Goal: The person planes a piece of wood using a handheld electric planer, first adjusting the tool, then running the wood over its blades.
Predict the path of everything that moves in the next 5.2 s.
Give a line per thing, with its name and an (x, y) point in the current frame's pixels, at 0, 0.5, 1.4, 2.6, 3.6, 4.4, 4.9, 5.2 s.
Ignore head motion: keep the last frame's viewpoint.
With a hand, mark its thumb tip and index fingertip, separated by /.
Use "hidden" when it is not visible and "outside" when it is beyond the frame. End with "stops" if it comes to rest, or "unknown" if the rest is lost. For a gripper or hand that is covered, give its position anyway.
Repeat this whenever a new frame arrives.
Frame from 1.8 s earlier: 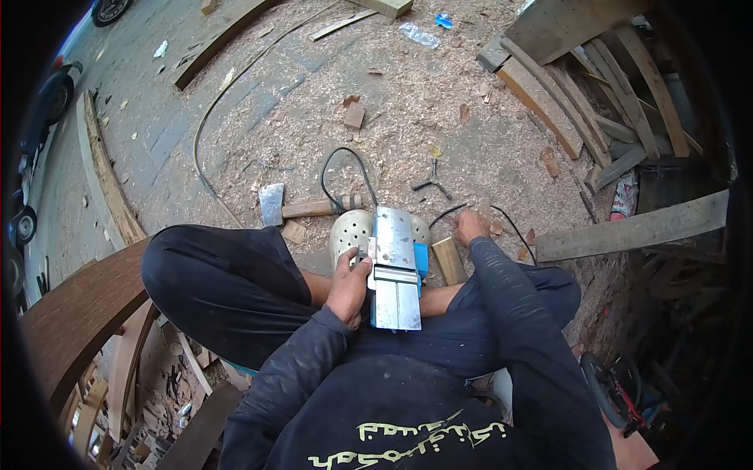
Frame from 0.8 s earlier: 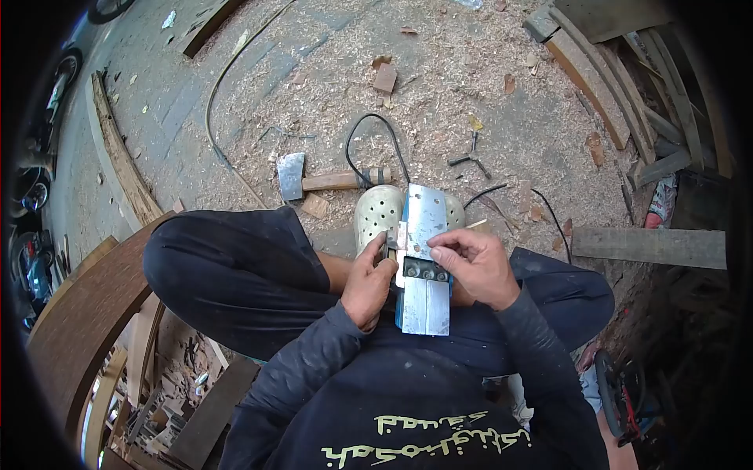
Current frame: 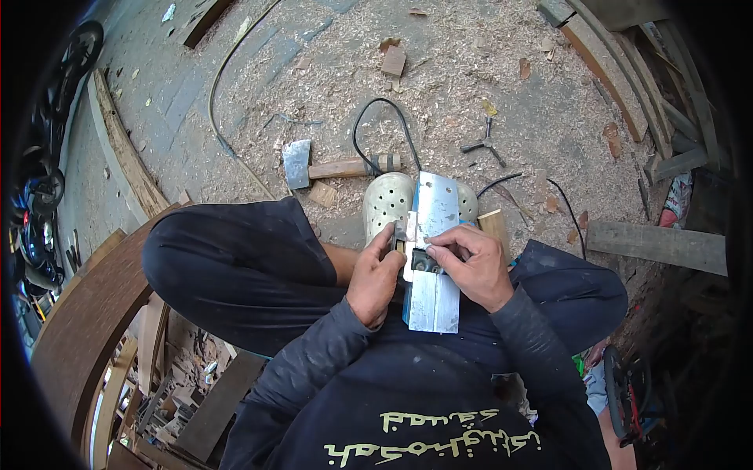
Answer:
short wooden block: (494, 228) (494, 228) (494, 228) (494, 228) (494, 228) (494, 228) (502, 189) (519, 180)
left hand: (400, 257)/(396, 227) (400, 256)/(397, 227) (400, 257)/(395, 228) (396, 225)/(389, 221) (395, 231)/(406, 242) (376, 227)/(383, 200) (386, 231)/(386, 205) (384, 233)/(385, 207)
right hand: (433, 252)/(432, 242) (434, 250)/(435, 242) (432, 250)/(430, 243) (493, 199)/(500, 209) (459, 209)/(451, 215) (502, 231)/(521, 213) (493, 191)/(518, 175) (526, 166)/(512, 158)

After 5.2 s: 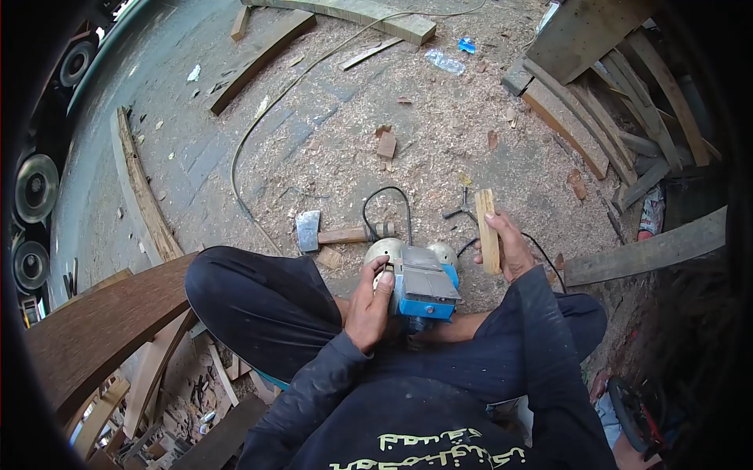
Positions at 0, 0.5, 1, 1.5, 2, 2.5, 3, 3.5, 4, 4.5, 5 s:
short wooden block: (488, 230) (466, 253) (460, 259) (485, 229) (485, 226) (471, 237) (467, 240) (466, 238) (440, 237) (439, 240) (470, 234)
left hand: (385, 275)/(384, 259) (392, 272)/(391, 257) (385, 264)/(393, 256) (382, 259)/(388, 255) (378, 253)/(387, 251) (380, 255)/(390, 256) stops
right hand: (489, 215)/(481, 214) (467, 238)/(467, 235) (457, 243)/(454, 241) (489, 220)/(482, 217) (482, 251)/(493, 206) (484, 255)/(488, 213) (480, 251)/(480, 210) (477, 249)/(475, 207) (454, 245)/(447, 205) (454, 246)/(447, 206) (484, 247)/(477, 204)

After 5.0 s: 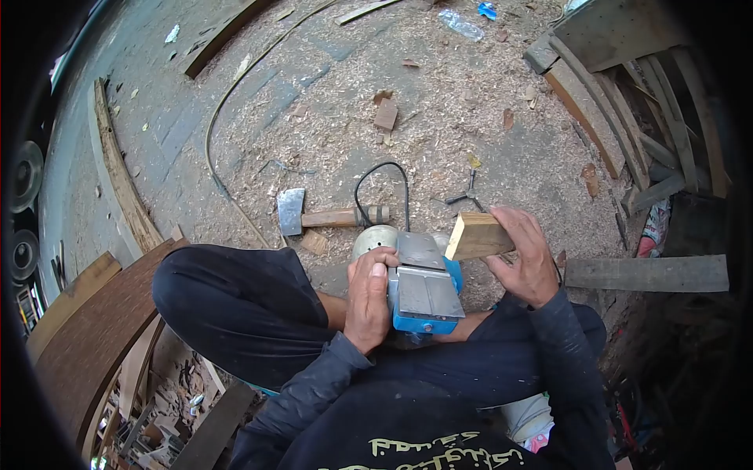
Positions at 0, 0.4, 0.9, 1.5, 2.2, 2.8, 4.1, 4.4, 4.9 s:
short wooden block: (479, 236) (485, 253) (483, 256) (466, 240) (450, 240) (445, 243) hidden (445, 238) (442, 242)
right hand: (495, 258)/(495, 209) (501, 275)/(501, 227) (498, 279)/(498, 231) (481, 262)/(485, 215) (468, 258)/(469, 213) (464, 255)/(463, 212) unknown

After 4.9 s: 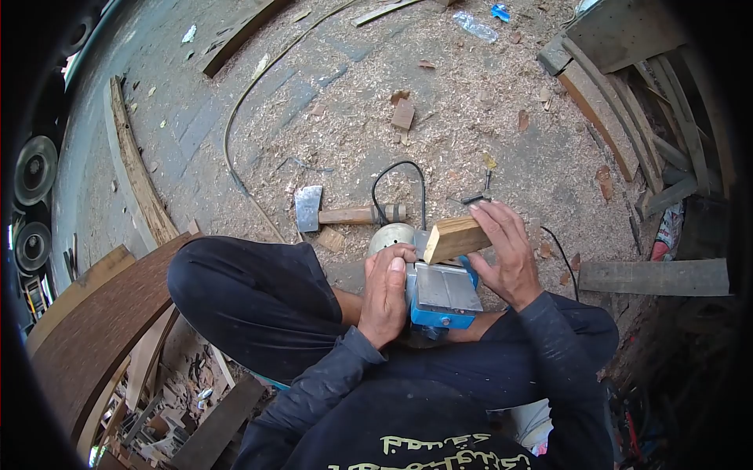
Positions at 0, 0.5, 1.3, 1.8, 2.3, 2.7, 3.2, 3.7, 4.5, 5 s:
short wooden block: (458, 239) (477, 225) (510, 227) (483, 234) (463, 240) (461, 237) (458, 239) (474, 244) (499, 251) (502, 247)
right hand: (477, 255)/(476, 207) (490, 250)/(502, 203) (510, 251)/(537, 207) (496, 257)/(504, 211) (481, 254)/(482, 209) (480, 252)/(483, 205) (480, 253)/(478, 208) unknown

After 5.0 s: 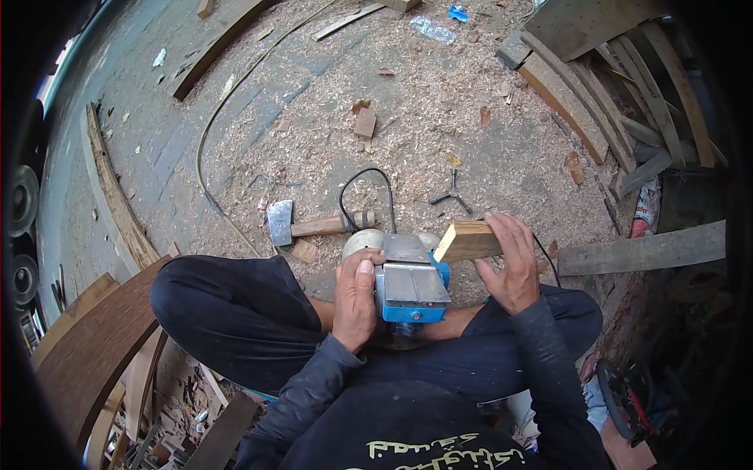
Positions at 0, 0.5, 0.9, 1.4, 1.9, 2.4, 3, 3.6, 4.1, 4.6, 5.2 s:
short wooden block: (468, 241) (436, 238) (421, 237) (442, 220) (476, 218) (474, 211) (477, 210) (476, 212) stops
right hand: (483, 262)/(487, 217) (457, 253)/(454, 207) (444, 250)/(437, 205) (453, 244)/(464, 196) (473, 244)/(499, 199) (470, 240)/(498, 191) (472, 238)/(498, 191) (473, 238)/(498, 191) (471, 238)/(497, 192) stops

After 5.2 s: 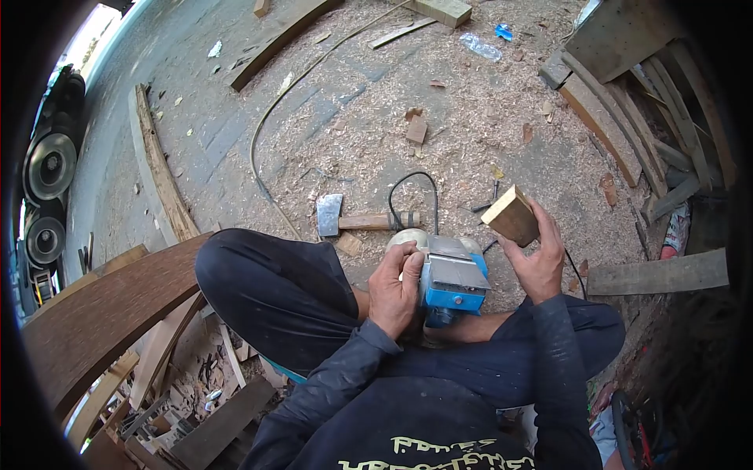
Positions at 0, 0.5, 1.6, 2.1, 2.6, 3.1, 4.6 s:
blue electric hand planer: (453, 277) (455, 277) (454, 276) (451, 278) (447, 291) (460, 281) (462, 284)
short wooden block: (512, 217) (508, 219) (522, 211) (529, 208) (539, 222) stops
left hand: (418, 255)/(413, 246) (417, 256)/(414, 247) (417, 257)/(414, 252) (409, 255)/(411, 259) (412, 285)/(410, 266) (433, 288)/(430, 249) (438, 284)/(429, 255)
right hand: (507, 241)/(531, 198) (505, 243)/(528, 200) (516, 235)/(535, 214) (531, 221)/(545, 204) (483, 221)/(488, 222) (499, 200)/(502, 195) (477, 299)/(472, 289)

